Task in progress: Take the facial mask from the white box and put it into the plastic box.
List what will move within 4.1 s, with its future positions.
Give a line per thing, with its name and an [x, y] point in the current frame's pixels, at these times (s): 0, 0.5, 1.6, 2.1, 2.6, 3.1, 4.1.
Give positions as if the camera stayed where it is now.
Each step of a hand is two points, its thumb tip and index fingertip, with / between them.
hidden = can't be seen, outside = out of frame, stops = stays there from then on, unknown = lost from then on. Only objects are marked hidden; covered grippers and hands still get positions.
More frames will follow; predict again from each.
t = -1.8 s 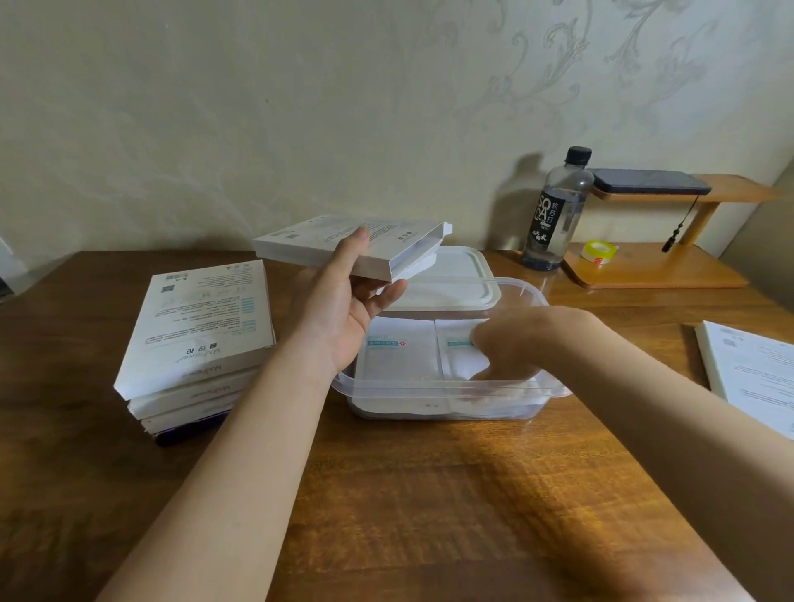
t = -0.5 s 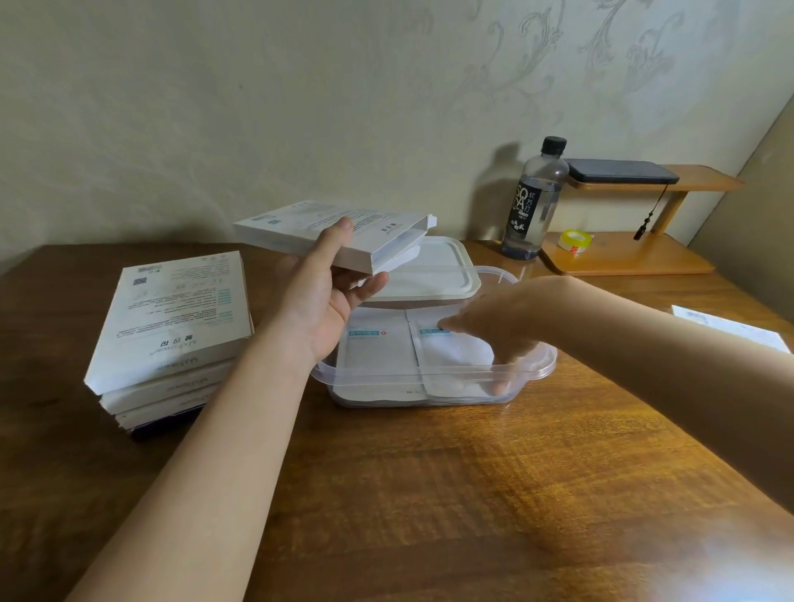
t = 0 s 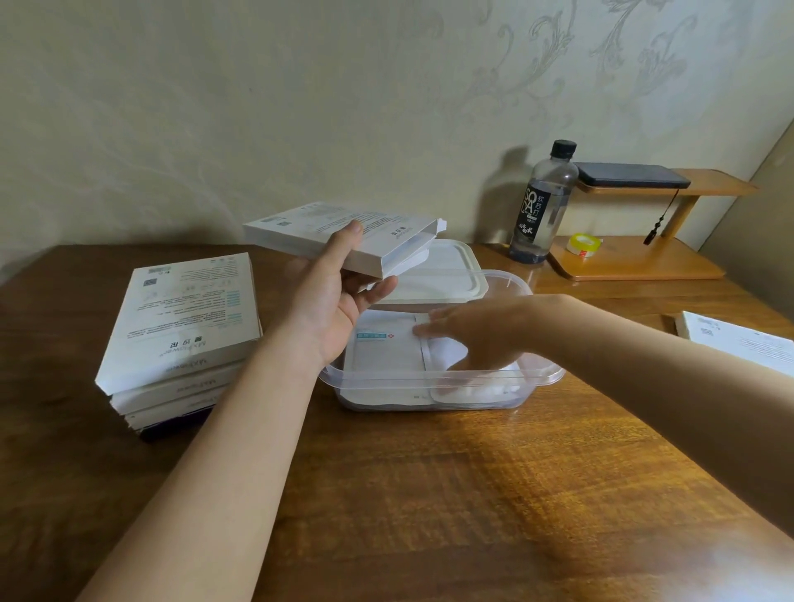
right hand: [441, 373]/[412, 327] [449, 376]/[427, 324] [463, 391]/[458, 344] [438, 398]/[440, 347] [474, 385]/[458, 329] [499, 373]/[475, 336] [434, 398]/[434, 339]

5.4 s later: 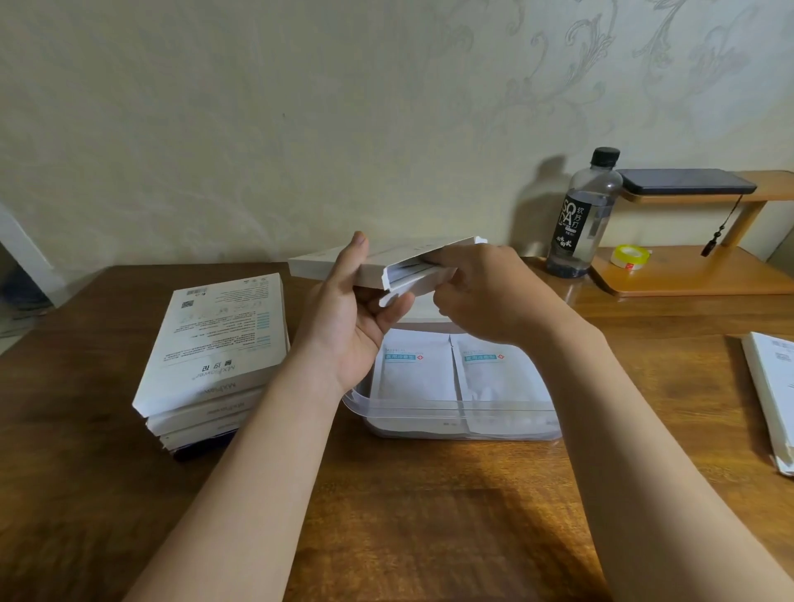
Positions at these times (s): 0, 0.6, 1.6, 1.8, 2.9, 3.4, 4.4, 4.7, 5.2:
white cardboard mask box: [378, 261] [373, 268] [351, 250] [353, 250] [357, 250] [360, 250] [380, 259] [367, 266] [354, 249]
white facial mask sachet: [416, 274] [450, 222] [428, 365] [425, 372] [413, 377] stops
white facial mask sachet: hidden hidden hidden hidden hidden hidden [411, 273] [424, 262] [503, 244]
left hand: [371, 235]/[393, 255] [361, 237]/[379, 257] [359, 236]/[369, 242] [362, 238]/[368, 243] [366, 238]/[374, 238] [367, 238]/[374, 240] [351, 224]/[393, 252] [352, 228]/[382, 255] [347, 229]/[370, 242]
right hand: [451, 280]/[414, 275] [506, 191]/[516, 194] [450, 334]/[443, 309] [442, 372]/[428, 326] [414, 402]/[392, 343] [410, 421]/[398, 346] [452, 284]/[412, 277] [451, 260]/[444, 252] [561, 201]/[562, 195]

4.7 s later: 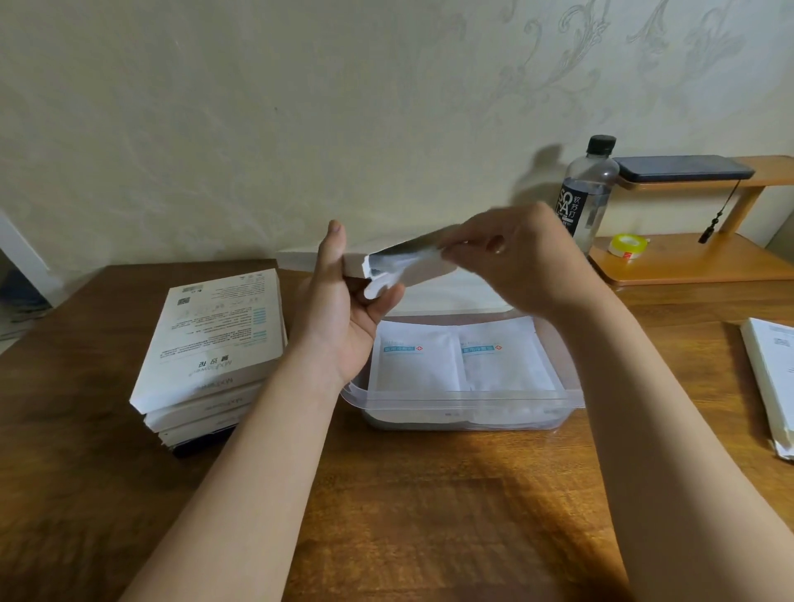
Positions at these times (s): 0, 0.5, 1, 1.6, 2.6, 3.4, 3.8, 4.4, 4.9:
white cardboard mask box: [362, 258] [348, 242] [345, 242] [349, 242] [351, 241] stops
white facial mask sachet: [419, 253] [498, 233] [489, 346] [486, 370] [493, 369] stops
left hand: [346, 221]/[377, 247] [341, 221]/[364, 235] [343, 223]/[362, 233] [346, 223]/[373, 233] stops
right hand: [446, 250]/[438, 242] [556, 189]/[557, 182] [495, 295]/[495, 296] [470, 396]/[465, 344] [532, 415]/[473, 335] [472, 413]/[447, 339] [479, 402]/[454, 333] [513, 403]/[472, 335] [456, 416]/[449, 349]

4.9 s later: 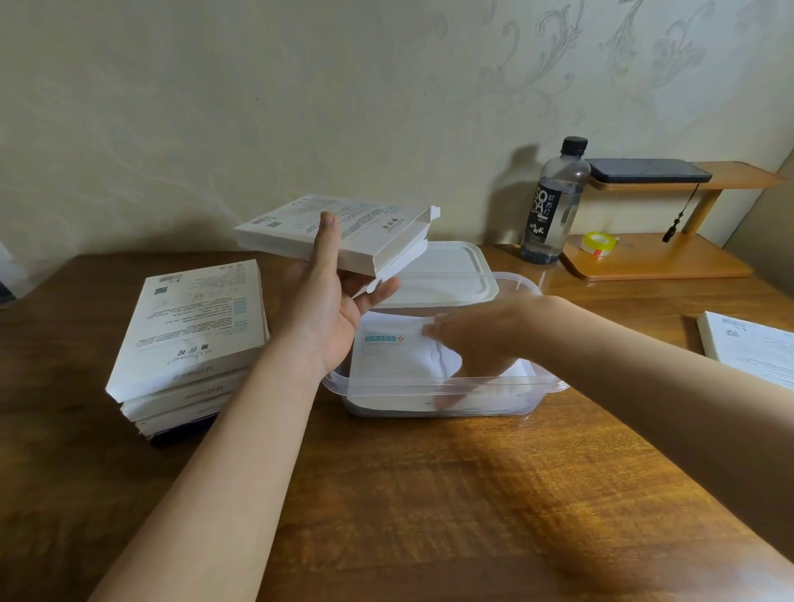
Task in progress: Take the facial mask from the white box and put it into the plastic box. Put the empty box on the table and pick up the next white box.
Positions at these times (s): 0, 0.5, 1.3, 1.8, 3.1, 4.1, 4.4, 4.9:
white cardboard mask box: [337, 231] [340, 232] [512, 236] [769, 325] [735, 361] [746, 363] [753, 359] [753, 359]
left hand: [336, 215]/[356, 223] [333, 213]/[356, 222] [523, 212]/[572, 226] outside [750, 364]/[735, 393] [764, 356]/[759, 381] [769, 310]/[765, 327] [349, 216]/[358, 225]
right hand: [434, 403]/[428, 340] [421, 346]/[417, 309] [642, 234]/[620, 242] outside outside outside outside [440, 245]/[431, 270]

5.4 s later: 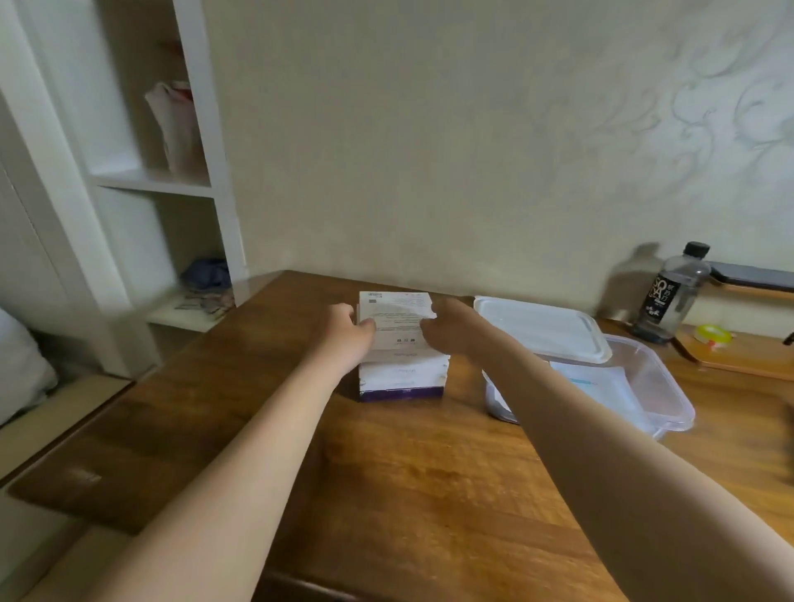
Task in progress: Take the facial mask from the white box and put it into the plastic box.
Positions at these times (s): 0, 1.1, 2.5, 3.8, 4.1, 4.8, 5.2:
white cardboard mask box: [399, 325] [507, 290] [494, 277] [498, 276] [500, 282] [504, 292] [519, 306]
left hand: [369, 316]/[367, 308] [544, 312]/[536, 292] [535, 289]/[522, 269] [534, 286]/[526, 266] [537, 294]/[530, 275] [529, 282]/[534, 288] [535, 290]/[531, 302]
right hand: [430, 323]/[428, 315] [581, 311]/[571, 295] [568, 308]/[572, 315] [576, 308]/[568, 292] [583, 312]/[574, 301] [580, 321]/[574, 298] [584, 306]/[581, 303]

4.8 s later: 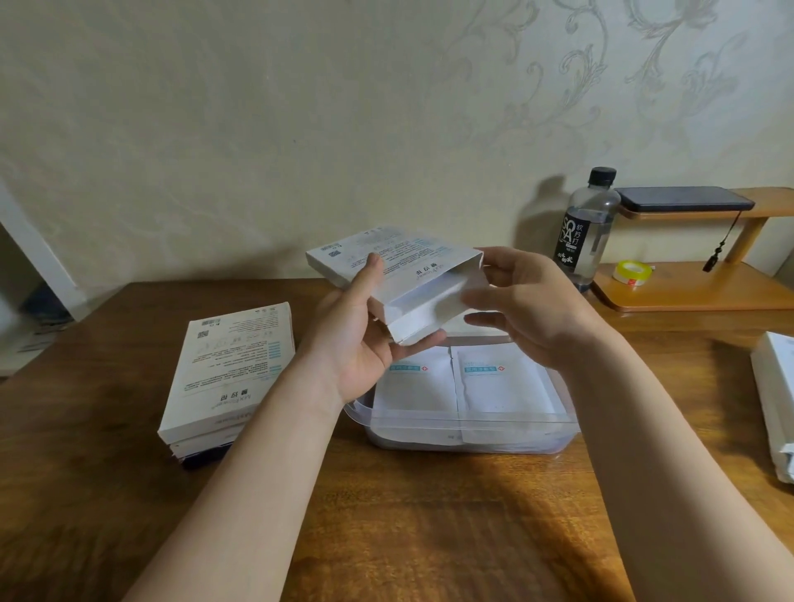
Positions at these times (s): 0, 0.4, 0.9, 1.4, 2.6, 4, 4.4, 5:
white cardboard mask box: [392, 267] [414, 280] [419, 278] [376, 258] [383, 248] [348, 260] [365, 270] [324, 266]
white facial mask sachet: hidden [433, 278] [428, 279] hidden hidden [439, 277] [447, 292] [462, 302]
left hand: [385, 259]/[402, 263] [395, 269]/[405, 281] [395, 274]/[404, 273] [383, 274]/[374, 246] [415, 267]/[403, 248] [402, 289]/[376, 263] [407, 297]/[386, 270] [372, 274]/[342, 256]
right hand: [464, 299]/[455, 269] [464, 279]/[462, 275] [496, 240]/[502, 243] [437, 268]/[438, 265] [437, 275]/[440, 295] [466, 262]/[459, 277] [476, 283]/[460, 258] [490, 276]/[492, 267]

